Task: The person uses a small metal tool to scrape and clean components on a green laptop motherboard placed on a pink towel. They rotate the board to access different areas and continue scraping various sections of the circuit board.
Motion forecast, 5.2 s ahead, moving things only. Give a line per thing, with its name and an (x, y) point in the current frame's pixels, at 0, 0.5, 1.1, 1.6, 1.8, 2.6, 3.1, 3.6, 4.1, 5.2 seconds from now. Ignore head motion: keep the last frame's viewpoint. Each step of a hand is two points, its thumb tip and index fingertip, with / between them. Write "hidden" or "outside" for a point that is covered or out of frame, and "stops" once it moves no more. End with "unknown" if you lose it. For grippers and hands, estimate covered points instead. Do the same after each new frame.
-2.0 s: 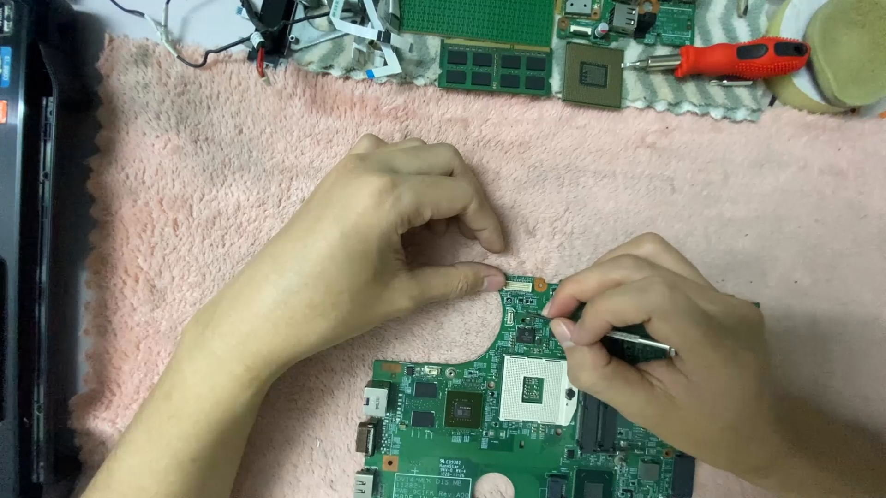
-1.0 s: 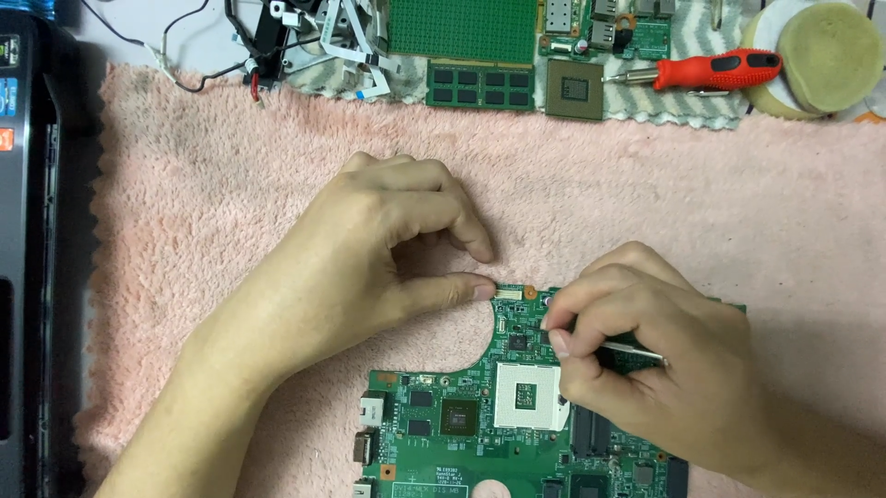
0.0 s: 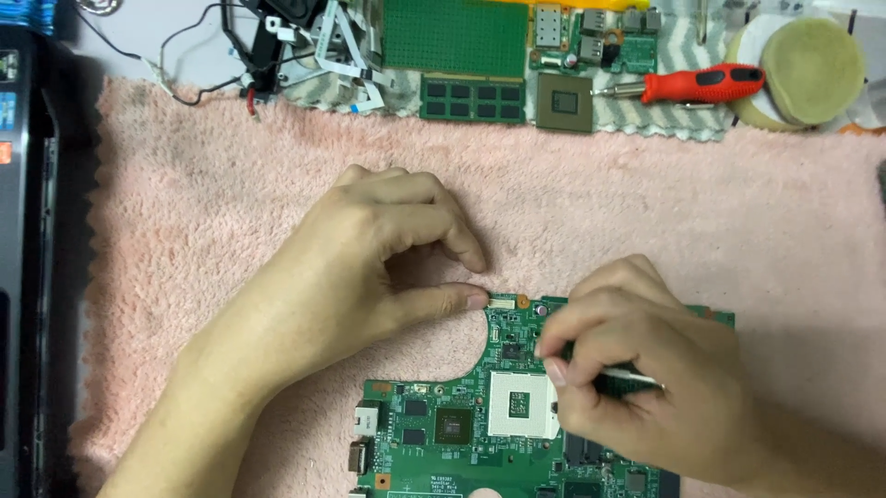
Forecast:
small metal scraping tool: (604, 371) (587, 381) (579, 382) (632, 341) (640, 303) (620, 319) (628, 314) (606, 381) (579, 387) (577, 395)
right hand: (544, 356)/(576, 376) (530, 371)/(559, 390) (526, 375)/(555, 397) (575, 342)/(599, 340) (601, 294)/(637, 288) (576, 322)/(603, 310) (577, 315)/(614, 290) (555, 380)/(578, 376) (542, 384)/(556, 393) (522, 376)/(560, 399)

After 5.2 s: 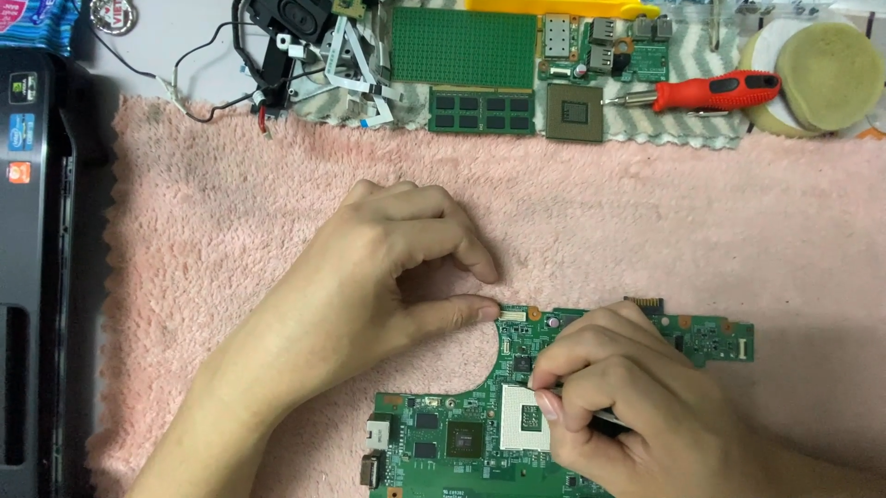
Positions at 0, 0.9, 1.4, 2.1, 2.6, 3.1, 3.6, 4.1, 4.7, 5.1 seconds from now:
small metal scraping tool: (592, 412) (595, 413) (598, 414) (597, 417) (598, 417) (594, 418) (593, 416) (595, 417) (620, 372) (607, 384)
left hand: (501, 319)/(480, 294) (494, 322)/(484, 291) (493, 320)/(482, 293) (495, 321)/(484, 293) (494, 320)/(485, 293) (494, 317)/(482, 293) (492, 318)/(484, 292) (497, 320)/(485, 296) (492, 321)/(480, 293) (477, 329)/(486, 294)
right hand: (535, 392)/(575, 417) (539, 393)/(575, 418) (541, 393)/(573, 420) (540, 394)/(569, 421) (540, 392)/(568, 418) (537, 393)/(567, 421) (534, 396)/(565, 420) (535, 394)/(570, 419) (567, 356)/(598, 409) (551, 368)/(580, 386)

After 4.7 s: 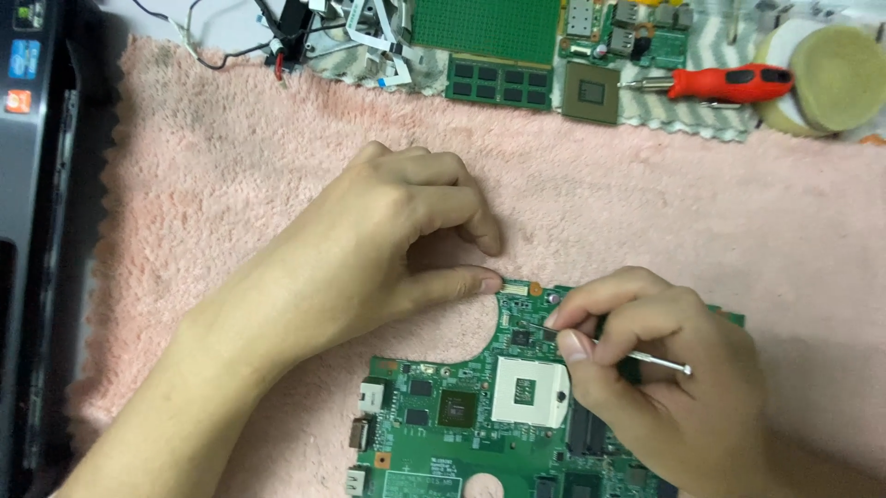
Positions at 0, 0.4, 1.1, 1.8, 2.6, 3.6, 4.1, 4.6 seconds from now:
small metal scraping tool: (617, 350) (605, 359) (593, 379) (598, 370) (585, 371) (585, 381) (593, 382) (592, 382)
right hand: (566, 332)/(593, 386) (550, 342)/(579, 359) (541, 358)/(576, 387) (541, 357)/(580, 383) (535, 358)/(564, 380) (535, 361)/(565, 389) stops

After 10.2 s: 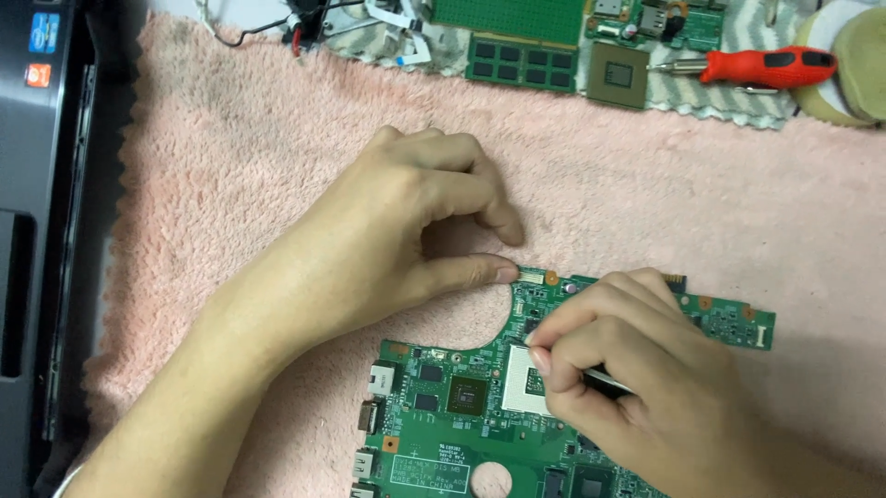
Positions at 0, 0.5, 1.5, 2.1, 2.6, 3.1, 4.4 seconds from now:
small metal scraping tool: (587, 371) (594, 368) (597, 375) (617, 371) (608, 366) (590, 368) (588, 271)
right hand: (534, 351)/(568, 384) (542, 344)/(576, 379) (540, 356)/(569, 385) (550, 356)/(581, 379) (551, 352)/(574, 355) (530, 355)/(551, 364) (602, 301)/(589, 297)

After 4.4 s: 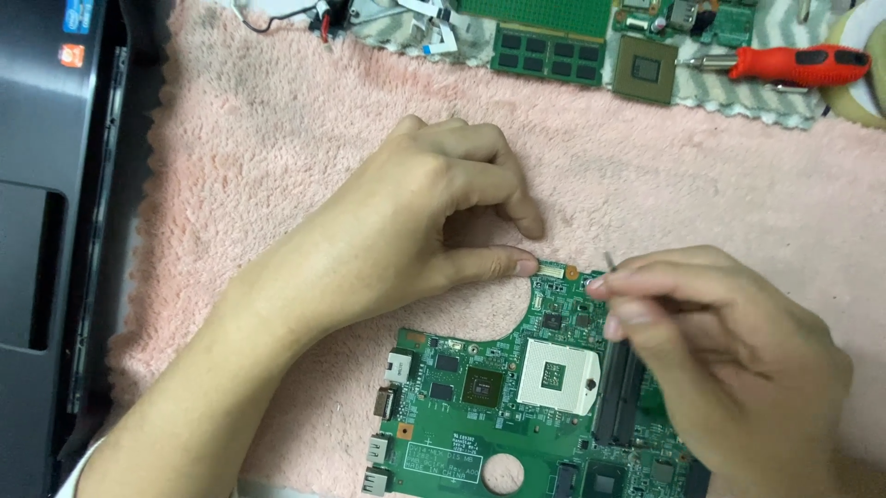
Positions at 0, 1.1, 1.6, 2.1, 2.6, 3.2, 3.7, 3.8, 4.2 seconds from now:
small metal scraping tool: (611, 266) (576, 265) (570, 279) (562, 286) (565, 282) stops
right hand: (624, 297)/(610, 292) (540, 315)/(563, 207) (539, 316)/(557, 224) (536, 321)/(550, 236) (537, 317)/(552, 230) (536, 320)/(554, 239) (532, 319)/(551, 227) stops

